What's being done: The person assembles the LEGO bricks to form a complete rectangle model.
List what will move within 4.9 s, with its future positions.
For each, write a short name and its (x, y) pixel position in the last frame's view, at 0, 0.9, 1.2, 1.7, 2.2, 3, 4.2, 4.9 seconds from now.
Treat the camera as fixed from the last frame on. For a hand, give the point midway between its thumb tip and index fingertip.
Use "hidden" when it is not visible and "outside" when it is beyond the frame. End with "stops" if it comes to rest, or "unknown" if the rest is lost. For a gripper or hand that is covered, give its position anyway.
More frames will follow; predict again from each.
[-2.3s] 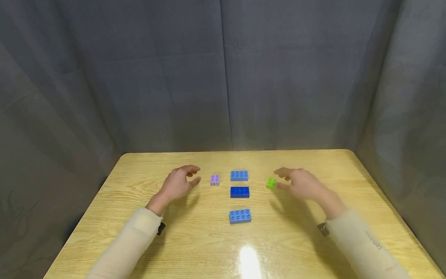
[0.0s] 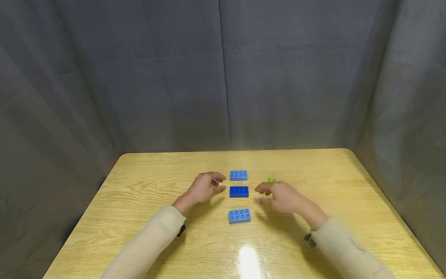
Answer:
light blue 2x4 LEGO brick: (240, 215) (240, 215) (240, 215) (239, 216) (239, 216) (250, 208) (255, 199) (254, 198)
left hand: (227, 181) (231, 184) (232, 185) (234, 188) (234, 189) (230, 191) (229, 195) (230, 195)
right hand: (256, 193) (248, 202) (246, 205) (244, 209) (243, 211) (254, 205) (258, 196) (257, 194)

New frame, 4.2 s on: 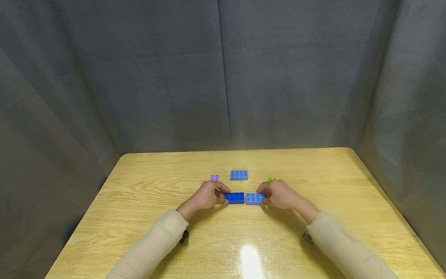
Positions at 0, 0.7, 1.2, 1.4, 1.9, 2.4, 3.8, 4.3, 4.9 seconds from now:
right hand: (258, 195) (258, 193) (256, 183) (255, 180) (251, 175) (248, 171) (242, 171) (242, 172) (247, 171)

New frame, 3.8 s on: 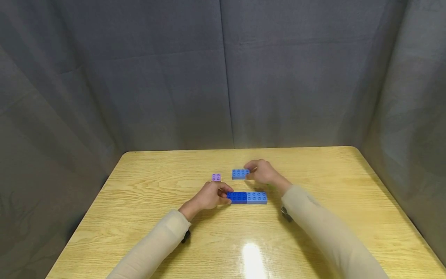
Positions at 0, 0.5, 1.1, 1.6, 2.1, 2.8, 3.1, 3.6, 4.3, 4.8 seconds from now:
light blue 2x4 LEGO brick: (240, 174) (240, 174) (245, 172) (247, 172) (248, 174) (250, 182) (248, 188) (248, 193) stops
right hand: (244, 170) (244, 171) (249, 170) (251, 170) (253, 172) (253, 180) (253, 185) (251, 189) stops

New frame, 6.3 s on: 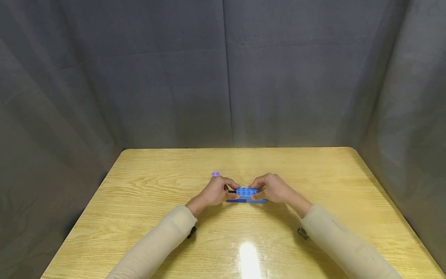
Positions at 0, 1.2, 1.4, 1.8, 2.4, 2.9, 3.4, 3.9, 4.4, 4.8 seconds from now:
right hand: (250, 191) (250, 191) (250, 191) (250, 191) (253, 188) (259, 181) (266, 175) (270, 174) (270, 175) (269, 178)

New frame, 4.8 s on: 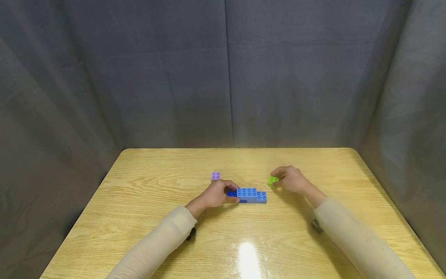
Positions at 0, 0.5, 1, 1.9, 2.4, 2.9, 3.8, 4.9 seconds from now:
lime green 2x2 LEGO brick: (273, 181) (272, 181) (269, 181) (263, 191) stops
left hand: (239, 193) (239, 193) (239, 193) (239, 193) (239, 193) (239, 193) (238, 191) (217, 172)
right hand: (270, 178) (270, 177) (267, 178) (260, 188) stops

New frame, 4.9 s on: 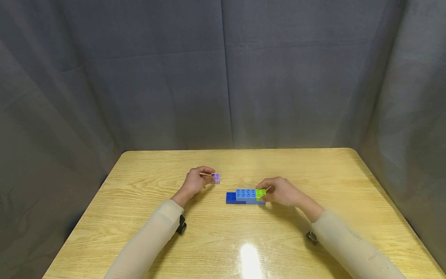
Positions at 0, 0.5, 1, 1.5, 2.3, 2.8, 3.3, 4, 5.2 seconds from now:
purple 2x2 LEGO brick: (216, 178) (217, 178) (218, 178) (217, 180) (222, 184) (227, 189) (229, 192) stops
left hand: (216, 174) (217, 175) (218, 176) (217, 177) (222, 181) (227, 187) (230, 189) stops

